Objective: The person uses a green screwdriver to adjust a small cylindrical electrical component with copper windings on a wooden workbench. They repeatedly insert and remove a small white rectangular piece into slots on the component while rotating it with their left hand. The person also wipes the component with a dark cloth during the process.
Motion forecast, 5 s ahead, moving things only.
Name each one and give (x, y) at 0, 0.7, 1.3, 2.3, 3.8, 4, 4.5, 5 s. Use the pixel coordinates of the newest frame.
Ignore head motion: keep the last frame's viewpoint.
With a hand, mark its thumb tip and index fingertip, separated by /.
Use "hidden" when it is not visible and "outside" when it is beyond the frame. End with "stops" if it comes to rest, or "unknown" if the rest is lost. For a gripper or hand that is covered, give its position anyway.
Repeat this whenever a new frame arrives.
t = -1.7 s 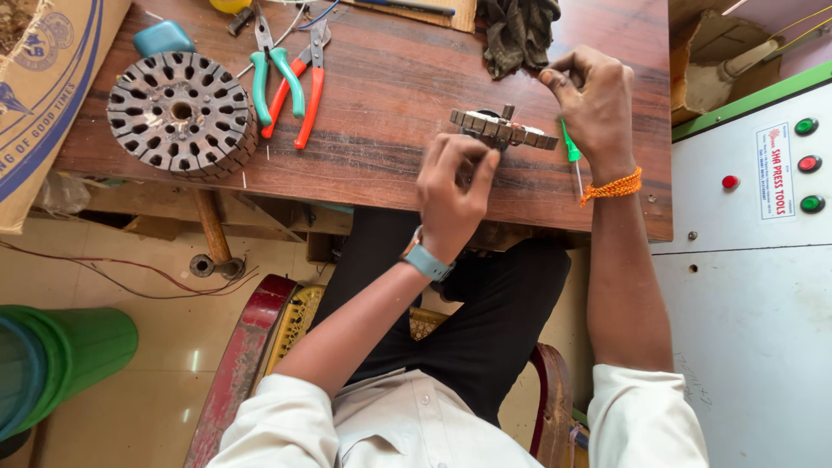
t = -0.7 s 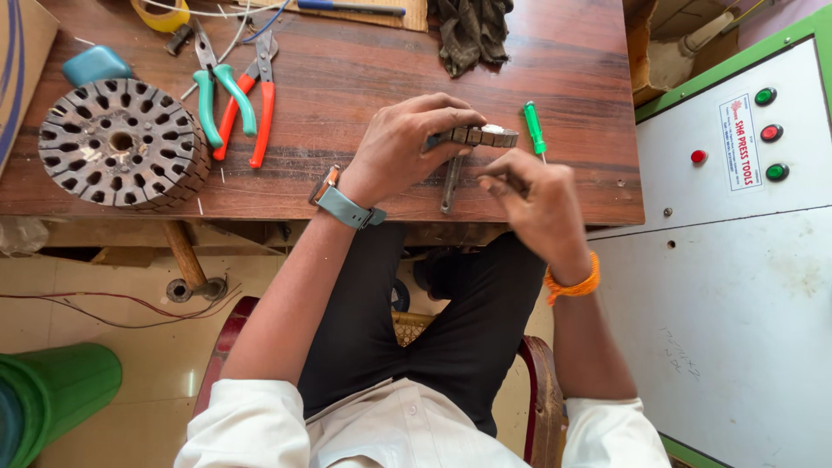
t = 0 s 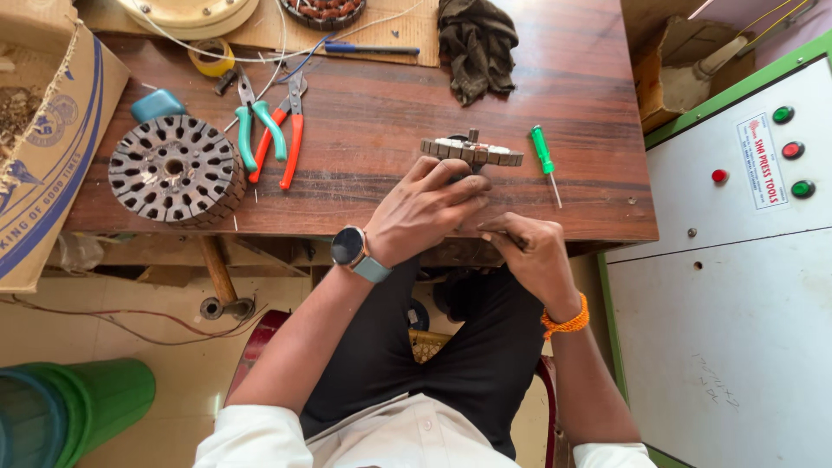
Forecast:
left hand: (464, 219)/(487, 193) (470, 181)/(469, 181) (470, 172)/(467, 175) (480, 170)/(487, 142) (470, 177)/(466, 177) (470, 175)/(467, 175) (476, 181)/(481, 150) (475, 173)/(487, 145)
right hand: (486, 233)/(484, 224) (493, 140)/(499, 143) (494, 119)/(496, 121) (536, 161)/(543, 159) (487, 134)/(489, 134) (493, 126)/(496, 125) (522, 119)/(532, 119) (536, 161)/(539, 155)

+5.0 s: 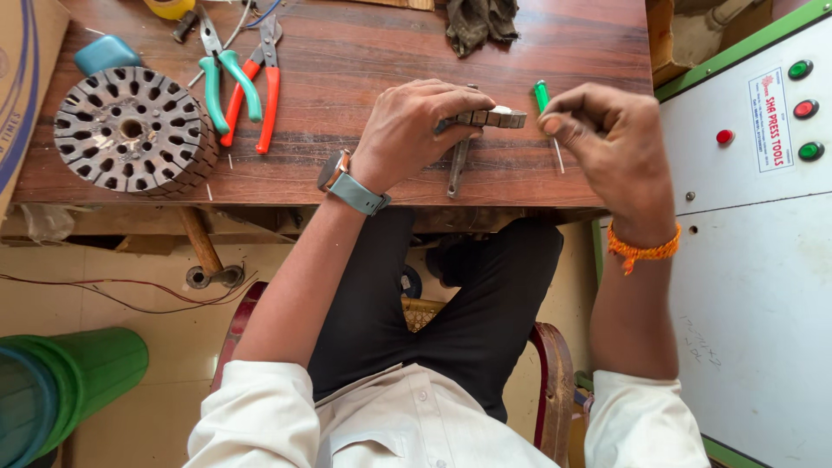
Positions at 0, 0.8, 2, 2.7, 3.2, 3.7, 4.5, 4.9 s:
left hand: (473, 133)/(487, 101) (457, 182)/(481, 154) (466, 126)/(462, 122) (471, 131)/(477, 95) (476, 132)/(478, 98) (469, 148)/(485, 118) (464, 144)/(463, 142) (467, 136)/(466, 134)
right hand: (543, 119)/(545, 113) (486, 196)/(485, 186) (494, 55)/(499, 48) (541, 71)/(545, 71) (502, 164)/(500, 157) (479, 191)/(471, 182) (484, 83)/(486, 83) (484, 76)/(488, 71)

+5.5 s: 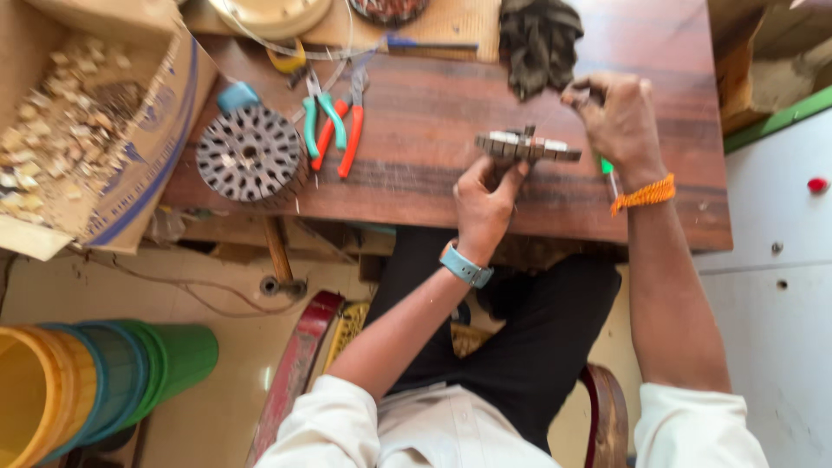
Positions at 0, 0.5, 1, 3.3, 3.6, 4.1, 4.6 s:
slotted metal stator with copper windings: (528, 147) (535, 155) (532, 155) (530, 151) (544, 155) stops
left hand: (524, 159)/(523, 159) (532, 168)/(544, 134) (530, 169)/(542, 136) (534, 173)/(526, 157) (550, 162)/(555, 132) (543, 166)/(547, 139) (518, 190)/(544, 174)
right hand: (568, 92)/(568, 87) (598, 116)/(606, 122) (551, 179)/(552, 173) (614, 98)/(631, 109) (644, 103)/(669, 111) (569, 180)/(573, 182) (537, 220)/(535, 213)

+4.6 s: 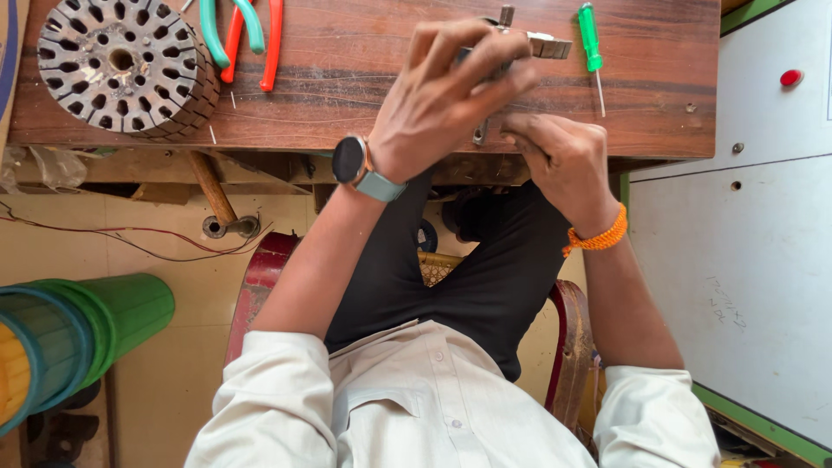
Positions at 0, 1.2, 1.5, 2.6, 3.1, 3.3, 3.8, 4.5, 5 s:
slotted metal stator with copper windings: (530, 45) (530, 45) (523, 45) (498, 40) (498, 40) (498, 40) (503, 41) (511, 47) (502, 40)
thin copper wire: hidden hidden hidden hidden (531, 43) (537, 44) (552, 49) (574, 56) (547, 61)
left hand: (489, 94)/(521, 71) (501, 70)/(497, 51) (518, 57)/(529, 12) (482, 121)/(514, 96) (492, 87)/(492, 74) (488, 80)/(487, 71) (498, 66)/(492, 65) (510, 60)/(520, 23) (492, 79)/(525, 49)

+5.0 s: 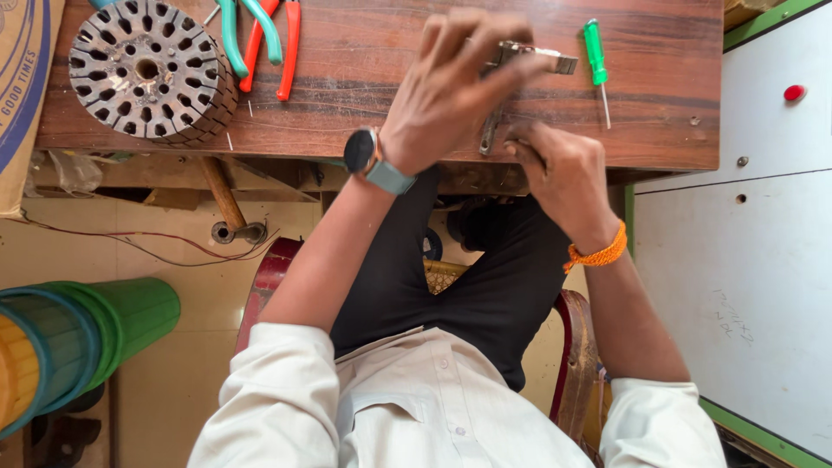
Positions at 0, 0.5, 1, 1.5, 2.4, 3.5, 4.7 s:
thin copper wire: (556, 76) (532, 80) hidden hidden hidden hidden (535, 88)
left hand: (502, 92)/(535, 64) (505, 105)/(498, 91) (511, 88)/(504, 77) (528, 74)/(546, 26) (494, 122)/(517, 99) (511, 81)/(509, 60) (521, 71)/(532, 29)
right hand: (511, 143)/(512, 133) (546, 82)/(558, 80) (558, 6)/(580, 11) outside (511, 144)/(518, 136) unknown

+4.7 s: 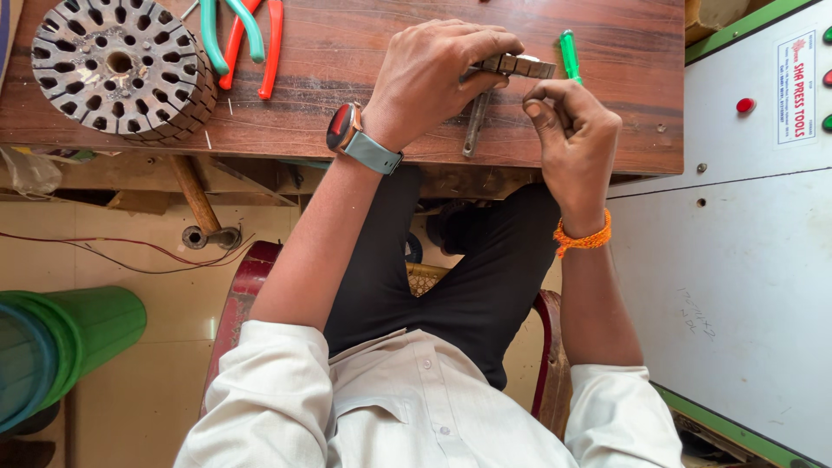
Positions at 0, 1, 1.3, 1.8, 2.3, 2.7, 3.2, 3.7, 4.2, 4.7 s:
thin copper wire: (515, 94) hidden hidden (523, 65) hidden hidden hidden (535, 68) (505, 96) hidden
left hand: (501, 77)/(512, 36) (497, 80)/(513, 39) (479, 119)/(512, 101) (492, 106)/(492, 96) (491, 83)/(487, 78) (506, 87)/(515, 45) (482, 83)/(511, 39) (486, 91)/(515, 41) (489, 79)/(510, 41) (485, 136)/(497, 111)
right hand: (526, 100)/(533, 97) (502, 122)/(506, 114) (500, 141)/(505, 134) (547, 56)/(551, 62) outside/(551, 12) (579, 5)/(594, 11) (584, 27)/(591, 40) (555, 65)/(554, 60) (522, 105)/(522, 103) (508, 159)/(508, 150)

